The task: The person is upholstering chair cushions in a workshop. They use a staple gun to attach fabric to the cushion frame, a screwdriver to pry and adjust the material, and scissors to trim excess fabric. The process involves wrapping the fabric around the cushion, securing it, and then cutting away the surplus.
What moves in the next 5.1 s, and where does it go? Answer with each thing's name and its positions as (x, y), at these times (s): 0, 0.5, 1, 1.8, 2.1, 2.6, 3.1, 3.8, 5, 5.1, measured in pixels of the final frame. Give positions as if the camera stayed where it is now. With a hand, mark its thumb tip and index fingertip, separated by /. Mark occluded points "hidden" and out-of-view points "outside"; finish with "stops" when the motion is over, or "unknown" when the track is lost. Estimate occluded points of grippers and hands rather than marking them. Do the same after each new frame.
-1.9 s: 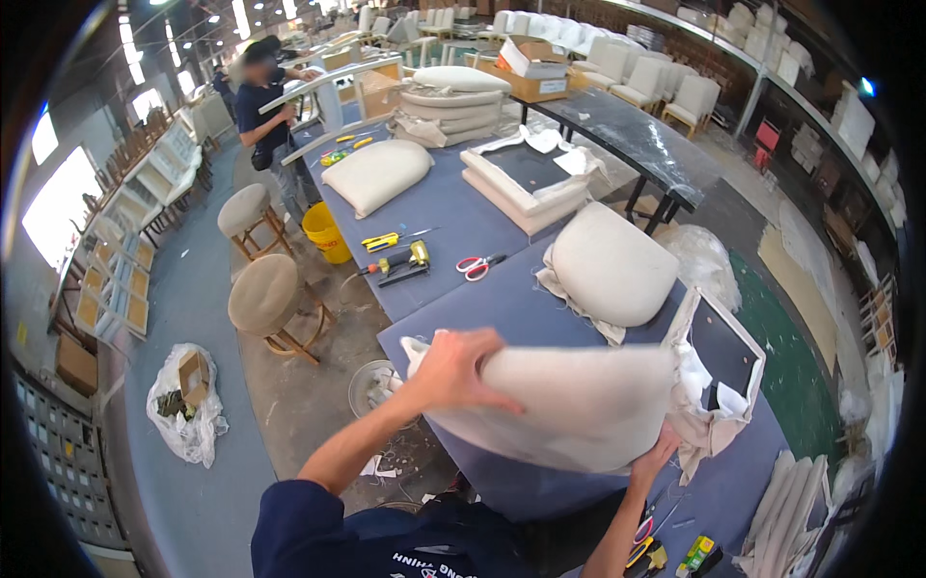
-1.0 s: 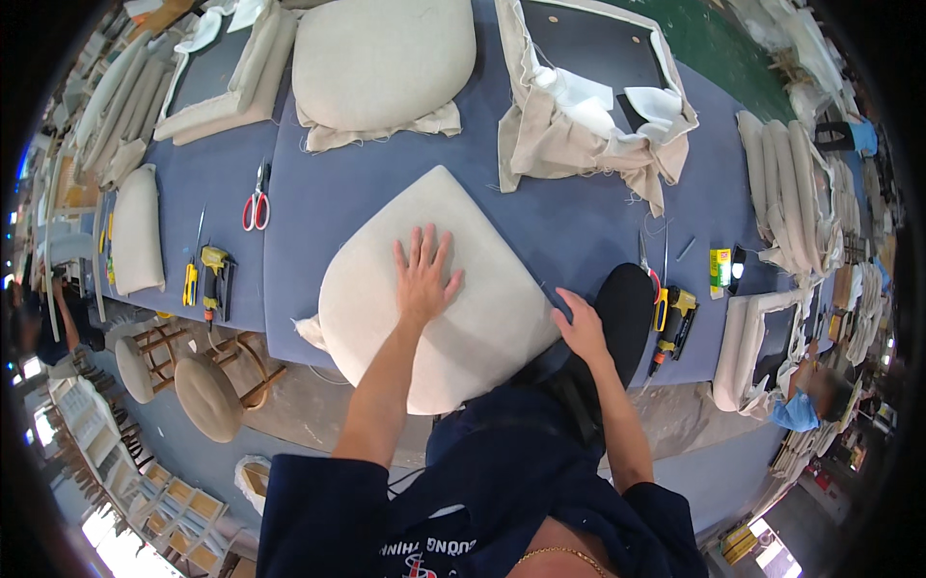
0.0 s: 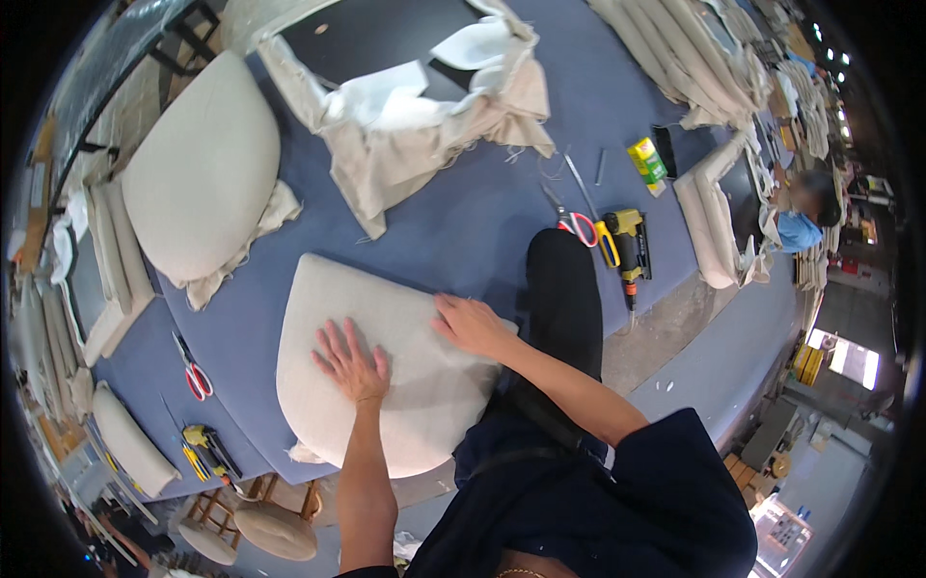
beige upholstered seat cushion: (382, 364) (391, 363) (385, 367) (376, 373) (371, 366) (365, 360) (369, 366) (362, 368) (383, 366) (387, 365)
right hand: (438, 320)/(442, 305) (597, 225)/(599, 213) (593, 207)/(597, 200) (435, 194)/(436, 188) (334, 251)/(347, 249) (337, 255)/(354, 258) (337, 252)/(357, 264) (303, 244)/(318, 236) (453, 265)/(460, 261) (453, 254)/(461, 256)

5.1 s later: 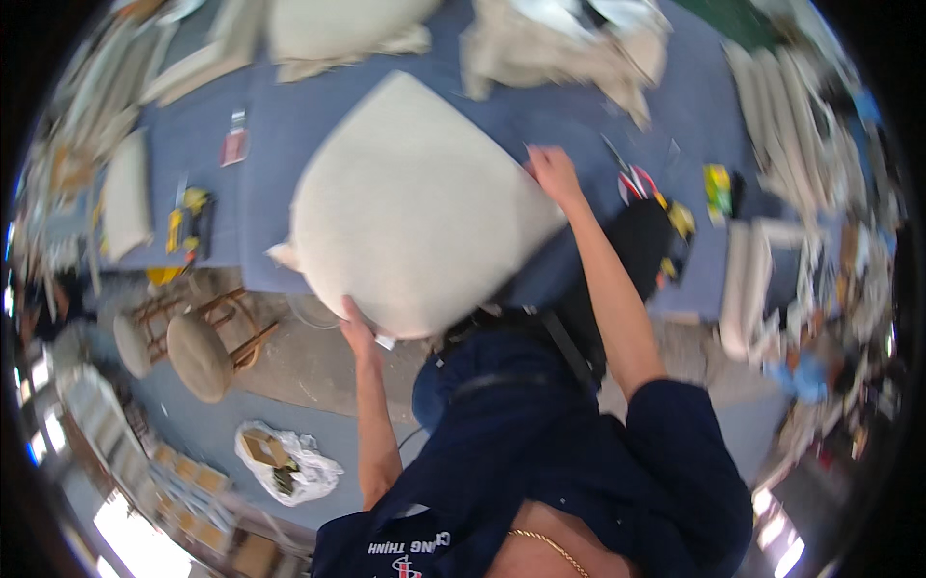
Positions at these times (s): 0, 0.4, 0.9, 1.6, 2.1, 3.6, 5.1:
beige upholstered seat cushion: (417, 210) (423, 207) (425, 202) (417, 205) (415, 208) (396, 173) (448, 230)
thin metal upholstery needle: hidden (579, 213) (580, 259) (631, 226) (618, 224) (616, 156) hidden
left hand: (348, 295)/(354, 299) (448, 215)/(424, 184) (471, 191)/(457, 159) (471, 270)/(465, 232) (451, 271)/(435, 236) (449, 278)/(408, 223) (353, 247)/(321, 183)
right hand: (530, 150)/(533, 163) (577, 206)/(571, 215) (564, 223)/(561, 235) (637, 192)/(642, 173) (624, 188)/(623, 180) (622, 154)/(621, 144) (619, 163)/(606, 162)

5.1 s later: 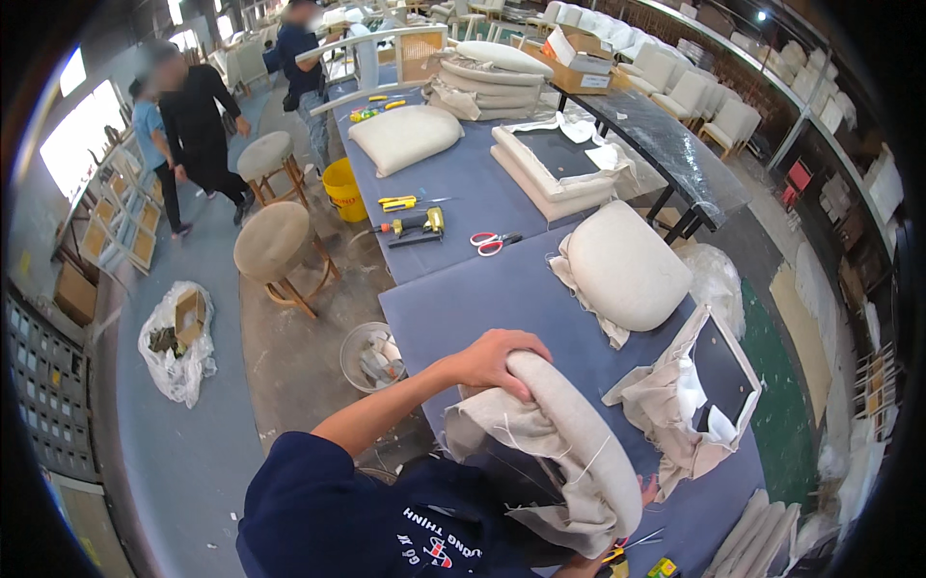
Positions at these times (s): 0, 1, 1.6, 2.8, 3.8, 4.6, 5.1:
beige upholstered seat cushion: (567, 448) (574, 417) (584, 370) (606, 416) (526, 457) (467, 452) (575, 370)
left hand: (527, 402)/(546, 357) (511, 317)/(530, 341) outside (557, 332)/(558, 316) (476, 395)/(458, 381) (555, 403)/(557, 329) (529, 413)/(541, 349)
right hand: (627, 506)/(620, 499) (685, 454)/(667, 445) (699, 400)/(681, 398) (651, 416)/(645, 413) (614, 522)/(612, 504) (481, 440)/(479, 430) (624, 385)/(640, 370)

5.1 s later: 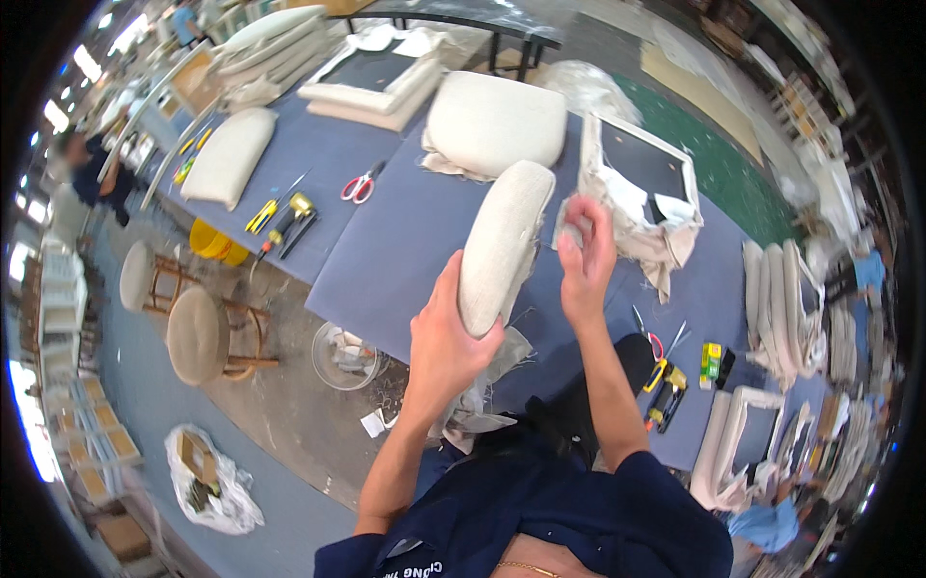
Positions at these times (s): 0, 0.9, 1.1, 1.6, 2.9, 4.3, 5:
beige upholstered seat cushion: (503, 253) (480, 330) (487, 342) (519, 298) (526, 346) (457, 300) (391, 333)
thin metal upholstery needle: hidden hidden hidden hidden (638, 296) hidden (391, 298)
left hand: (491, 319)/(458, 256) (473, 406)/(442, 330) (449, 431)/(421, 355) (416, 348)/(383, 288) (547, 408)/(548, 339) (422, 322)/(412, 282) (333, 281)/(347, 279)
right hand: (558, 236)/(564, 212) (537, 230)/(513, 244) (568, 225)/(547, 233) (689, 257)/(666, 234) (595, 316)/(560, 298) (531, 272)/(533, 294) (394, 299)/(419, 303)

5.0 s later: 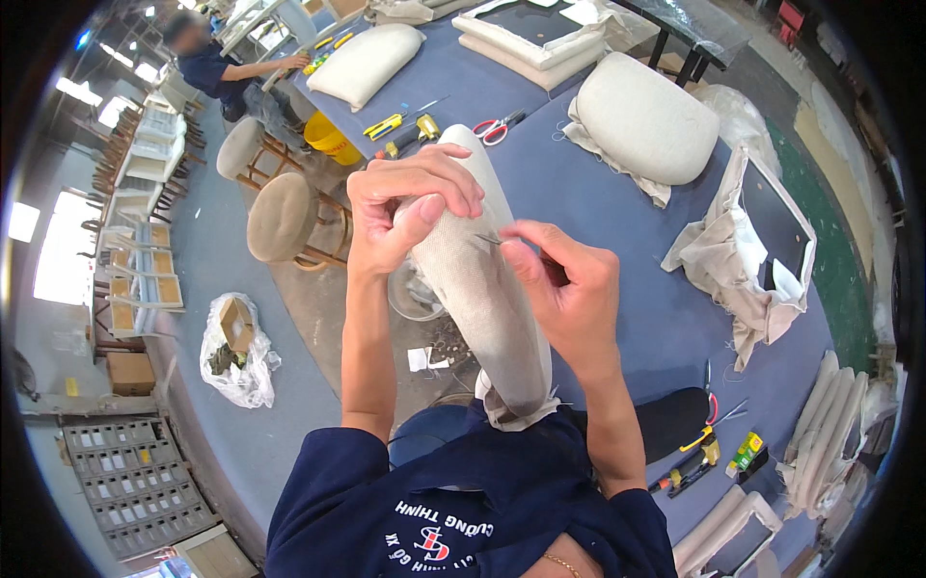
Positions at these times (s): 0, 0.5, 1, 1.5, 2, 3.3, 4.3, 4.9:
beige upholstered seat cushion: (485, 282) (485, 284) (494, 273) (498, 264) (520, 266) (574, 237) (513, 283) (626, 315)
thin metal upholstery needle: (503, 243) (483, 246) (489, 247) (511, 245) hidden hidden hidden hidden
left hand: (444, 201)/(459, 206) (439, 201)/(453, 192) (459, 206)/(471, 199) (493, 219)/(484, 189) (530, 208)/(494, 148) (616, 290)/(623, 213) (407, 321)/(375, 267) (510, 332)/(501, 279)
right hand: (502, 247)/(526, 262) (483, 248)/(514, 266) (493, 249)/(511, 270) (516, 242)/(521, 256) (685, 297)/(694, 291) (544, 125)/(545, 109) (613, 278)/(599, 260) (724, 345)/(722, 324)

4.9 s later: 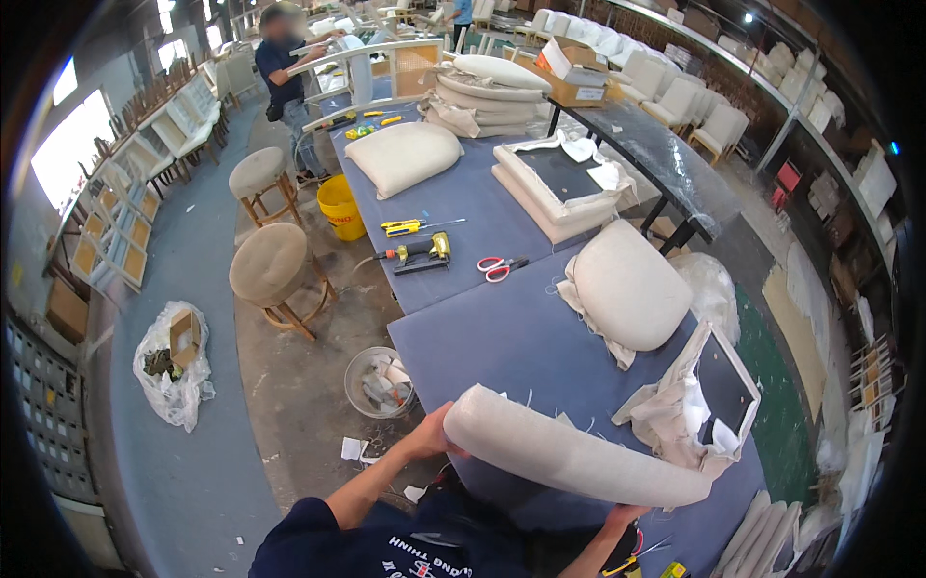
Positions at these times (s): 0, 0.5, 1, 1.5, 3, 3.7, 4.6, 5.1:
beige upholstered seat cushion: (572, 455) (537, 463) (517, 502) (520, 499) (521, 517) (715, 398) (717, 384) (716, 389)
left hand: (469, 453)/(471, 406) (432, 436)/(442, 417) (448, 417)/(452, 417) (455, 441)/(464, 433) (475, 447)/(479, 427) (591, 415)/(591, 388) unknown
right hand: (657, 486)/(658, 469) (606, 483)/(605, 465) (595, 480)/(591, 465) (591, 479)/(587, 465) (621, 551)/(620, 536) (667, 523)/(669, 520) (708, 441)/(697, 444) (622, 434)/(635, 426)

